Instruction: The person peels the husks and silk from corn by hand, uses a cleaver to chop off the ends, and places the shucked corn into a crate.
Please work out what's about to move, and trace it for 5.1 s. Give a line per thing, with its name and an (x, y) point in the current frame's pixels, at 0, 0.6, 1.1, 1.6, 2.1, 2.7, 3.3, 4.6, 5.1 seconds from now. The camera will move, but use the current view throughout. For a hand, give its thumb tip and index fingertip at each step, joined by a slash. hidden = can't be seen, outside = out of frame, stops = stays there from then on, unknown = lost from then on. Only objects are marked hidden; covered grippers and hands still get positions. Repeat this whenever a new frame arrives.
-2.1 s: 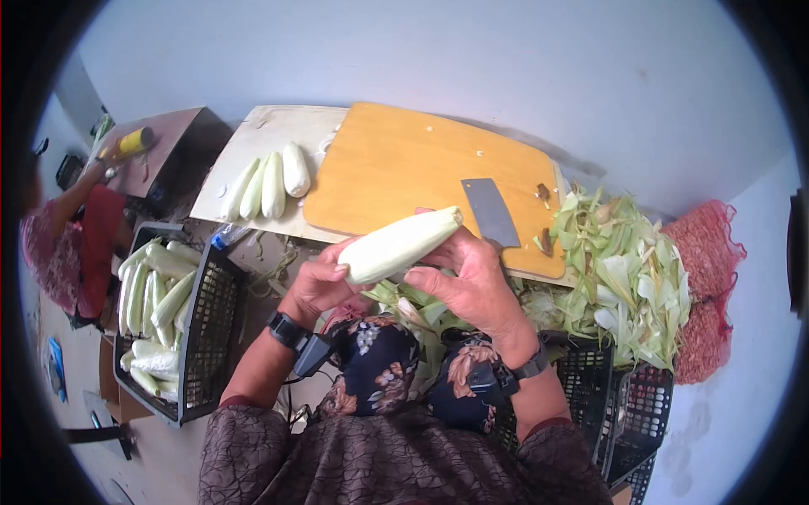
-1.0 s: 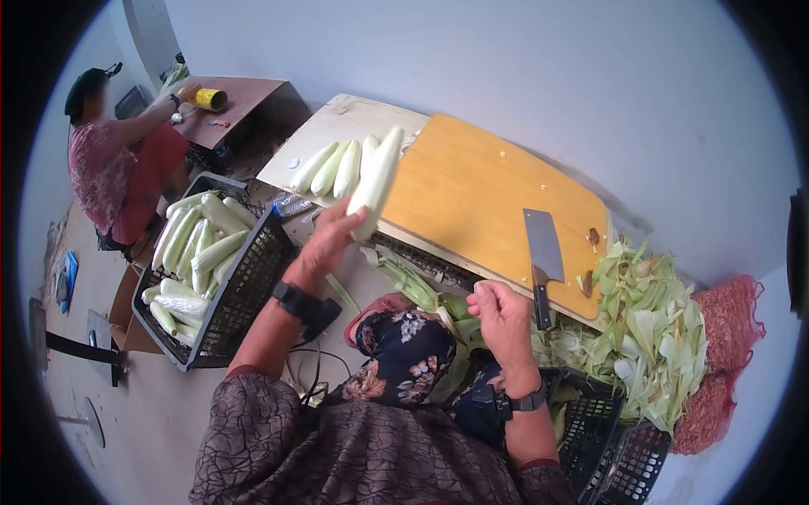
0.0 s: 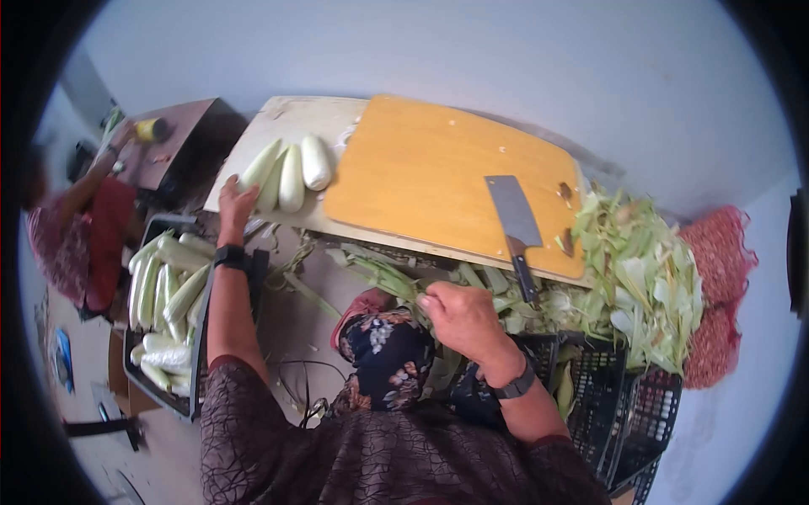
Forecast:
green ear of corn with brown silk: hidden hidden hidden (584, 396) (584, 396) (591, 392) (586, 369) (544, 277) (570, 298)
left hand: (254, 183)/(235, 174) (269, 174)/(278, 175) (485, 207)/(500, 227) (515, 262)/(514, 274) (503, 272)/(498, 285) (502, 280)/(496, 291) (493, 286)/(488, 294) (479, 312)/(486, 273) (478, 318)/(489, 270)
right hand: (424, 303)/(429, 300) (441, 290)/(445, 288) (602, 330)/(600, 328) (563, 396)/(564, 399) (529, 423)/(531, 429) (530, 394)/(533, 396) (528, 391)/(536, 393) (536, 275)/(530, 266) (556, 277)/(547, 274)

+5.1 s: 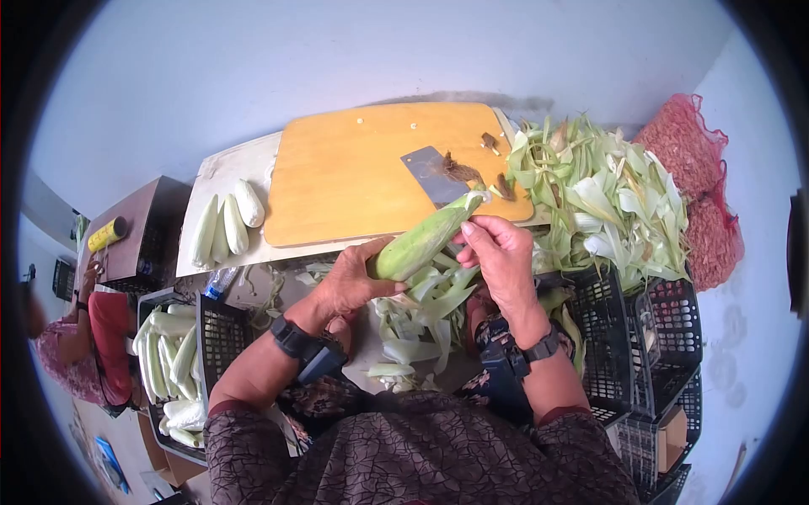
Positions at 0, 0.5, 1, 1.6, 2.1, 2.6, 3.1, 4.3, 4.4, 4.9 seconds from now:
green ear of corn with brown silk: (423, 240) (423, 247) (396, 240) (392, 241) (395, 242) (401, 242) (386, 249) (295, 233) (307, 230) (323, 210)
left hand: (405, 292)/(406, 242) (393, 287)/(387, 238) (393, 287)/(389, 246) (389, 298)/(395, 258) (399, 300)/(415, 264) (401, 302)/(412, 262) (404, 226)/(412, 208) (236, 184)/(258, 187) (243, 173)/(271, 179) (289, 176)/(316, 169)
right hand: (466, 225)/(459, 225) (468, 231)/(457, 236) (452, 220)/(448, 225) (441, 207)/(442, 236) (462, 207)/(458, 236) (450, 204)/(447, 236) (406, 229)/(415, 254) (416, 245)/(437, 209) (387, 271)/(408, 226) (380, 267)/(399, 244)

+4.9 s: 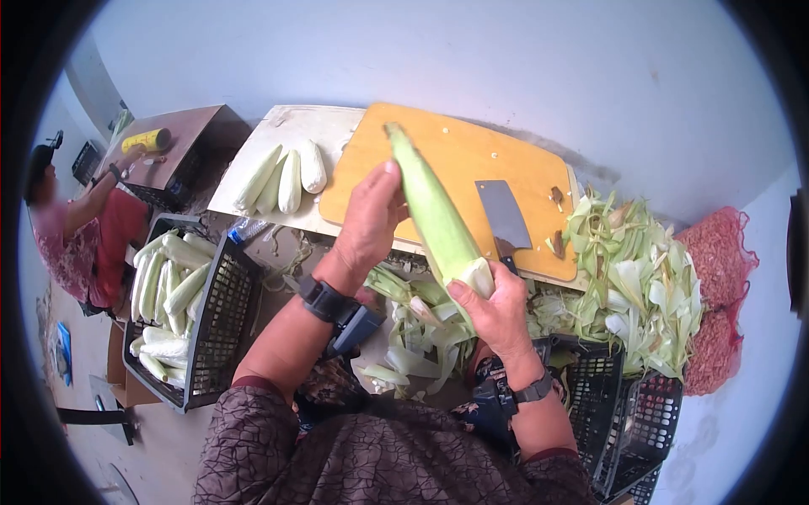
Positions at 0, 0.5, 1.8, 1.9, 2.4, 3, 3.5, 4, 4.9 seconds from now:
green ear of corn with brown silk: (434, 215) (438, 218) (469, 221) (467, 218) (435, 220) (434, 254) (337, 199) (365, 188) (351, 193)
left hand: (391, 162)/(416, 166) (397, 192)/(413, 186) (439, 236)/(447, 247) (441, 241)/(447, 249) (423, 190)/(434, 195) (438, 205)/(457, 221) (282, 155)/(308, 155) (327, 148)/(339, 148) (297, 153)/(313, 152)
right hand: (451, 284)/(469, 267) (451, 288)/(476, 264) (497, 264)/(477, 269) (498, 264)/(481, 269) (446, 289)/(482, 257) (470, 270)/(466, 228) (502, 309)/(499, 303) (475, 292)/(502, 264) (492, 302)/(501, 303)

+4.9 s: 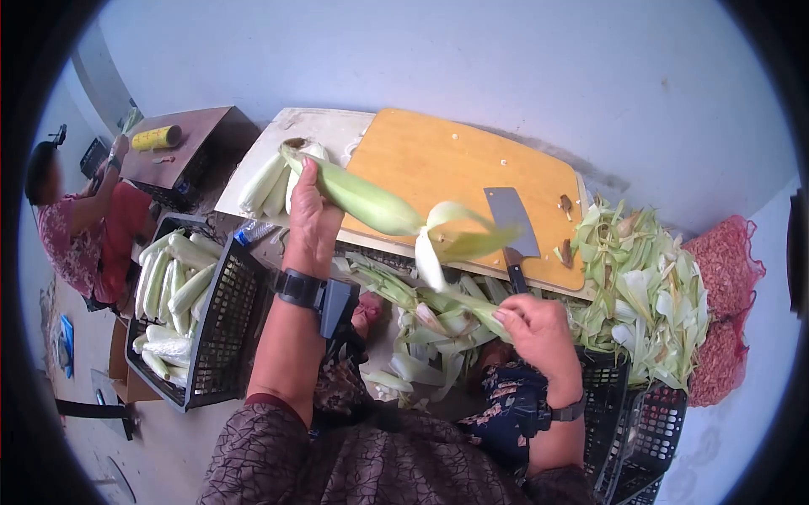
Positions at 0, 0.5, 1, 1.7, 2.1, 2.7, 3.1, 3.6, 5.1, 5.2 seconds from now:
green ear of corn with brown silk: (359, 198) (426, 213) (432, 230) (422, 230) (401, 209) (383, 204) (393, 211) (408, 216) (434, 219) (432, 221)
left hand: (306, 156)/(322, 156) (403, 166)/(418, 162) (424, 186)/(431, 191) (382, 177)/(403, 178) (348, 169)/(369, 166) (343, 164)/(352, 157) (340, 168)/(353, 158) (394, 186)/(407, 178) (444, 231)/(439, 195) (444, 237)/(437, 197)
right hand: (499, 311)/(508, 313) (472, 294)/(507, 249) (470, 286)/(474, 276) (522, 255)/(519, 264) (533, 250)/(525, 259) (583, 260)/(568, 267) (575, 260)/(563, 265) (464, 282)/(500, 235) (433, 304)/(454, 287) (434, 303)/(453, 278)

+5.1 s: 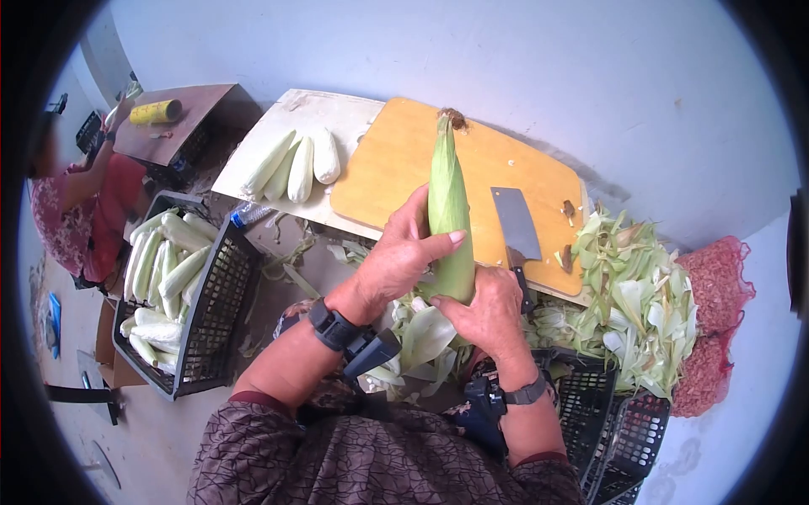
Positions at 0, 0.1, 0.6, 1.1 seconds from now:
green ear of corn with brown silk: (450, 217) (447, 219) (477, 240) (487, 255)
left hand: (464, 232)/(458, 194) (462, 238)/(456, 196) (486, 281)/(480, 223) (486, 296)/(485, 235)
right hand: (441, 303)/(463, 287) (442, 302)/(462, 278) (492, 264)/(500, 251) (507, 266)/(508, 262)

